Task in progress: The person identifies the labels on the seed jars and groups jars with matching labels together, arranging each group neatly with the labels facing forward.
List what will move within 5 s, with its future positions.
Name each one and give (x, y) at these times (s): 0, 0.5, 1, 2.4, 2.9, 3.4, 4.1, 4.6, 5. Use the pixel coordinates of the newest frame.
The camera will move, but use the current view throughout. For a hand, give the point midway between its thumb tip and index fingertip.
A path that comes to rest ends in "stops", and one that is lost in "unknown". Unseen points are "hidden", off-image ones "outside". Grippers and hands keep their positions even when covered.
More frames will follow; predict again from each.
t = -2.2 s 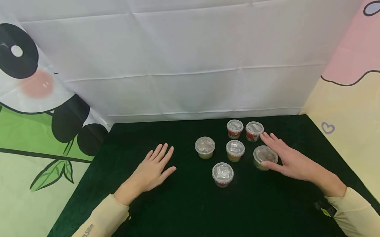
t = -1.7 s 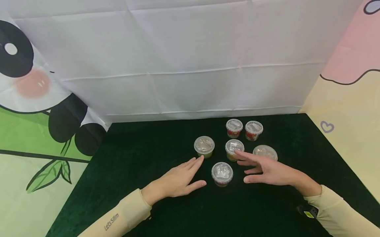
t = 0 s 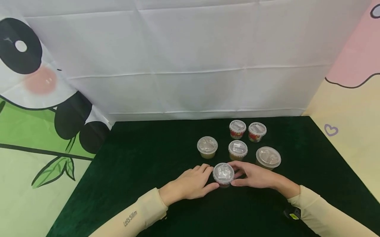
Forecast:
small seed jar with red label: (224, 175) (223, 174) (222, 170) (215, 158) (211, 145) stops
left hand: (211, 176) (210, 175) (209, 170) (203, 156) (200, 143) stops
right hand: (222, 173) (222, 173) (220, 167) (215, 151) (212, 138) (211, 137) stops

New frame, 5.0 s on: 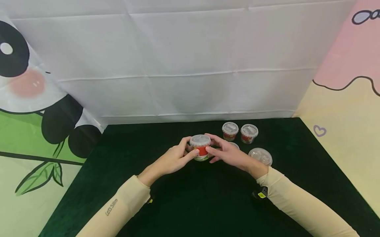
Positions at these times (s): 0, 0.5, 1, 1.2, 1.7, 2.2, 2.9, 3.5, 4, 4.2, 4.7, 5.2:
small seed jar with red label: (200, 147) (200, 147) (200, 144) (201, 143) (201, 142) (202, 143) (194, 137) (185, 130) (175, 132) (171, 133) (164, 136) (160, 139)
left hand: (191, 144) (190, 144) (189, 142) (189, 141) (187, 139) (189, 139) (182, 134) (173, 128) (164, 130) (161, 130) (154, 133) (151, 137)
right hand: (201, 140) (201, 139) (202, 138) (201, 138) (202, 136) (203, 136) (196, 131) (186, 124) (177, 126) (174, 127) (166, 131) (161, 134)

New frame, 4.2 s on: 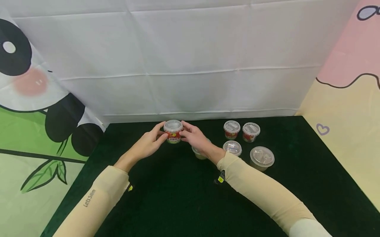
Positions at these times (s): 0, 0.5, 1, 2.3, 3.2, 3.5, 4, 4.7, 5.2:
small seed jar with red label: (173, 132) (166, 135) (162, 137) (160, 142) stops
left hand: (163, 128) (156, 132) (153, 135) (151, 140) (152, 138) (163, 138) (183, 141) (189, 148) unknown
right hand: (176, 126) (167, 129) (163, 133) (161, 138) (165, 138) (174, 133) (195, 137) (202, 146) (204, 148)

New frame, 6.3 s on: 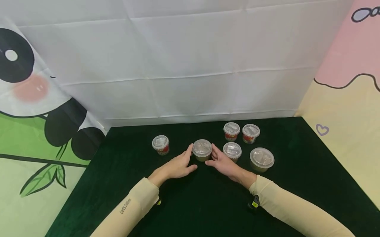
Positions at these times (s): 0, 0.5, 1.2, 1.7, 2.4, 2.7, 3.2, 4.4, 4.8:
clear jar of yellow seeds: (202, 150) (202, 150) (200, 146) (202, 138) (202, 139) (201, 140) (201, 141) stops
left hand: (190, 153) (190, 153) (188, 148) (190, 141) stops
right hand: (204, 151) (203, 151) (203, 144) (205, 136) stops

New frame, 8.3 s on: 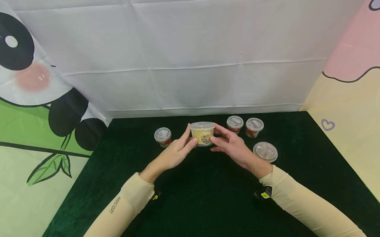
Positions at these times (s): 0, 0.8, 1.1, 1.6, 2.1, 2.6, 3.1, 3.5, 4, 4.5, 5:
clear jar of yellow seeds: (202, 134) (201, 135) (201, 135) (200, 136) (199, 136) (196, 139) (191, 141) (186, 145) (180, 148) (173, 152) (166, 154)
left hand: (188, 131) (187, 132) (187, 133) (186, 134) (184, 134) (182, 136) (178, 140) (173, 144) (167, 147) (161, 151) (155, 152)
right hand: (207, 130) (206, 129) (206, 130) (204, 131) (204, 131) (202, 132) (196, 136) (191, 139) (185, 142) (177, 147) (170, 149)

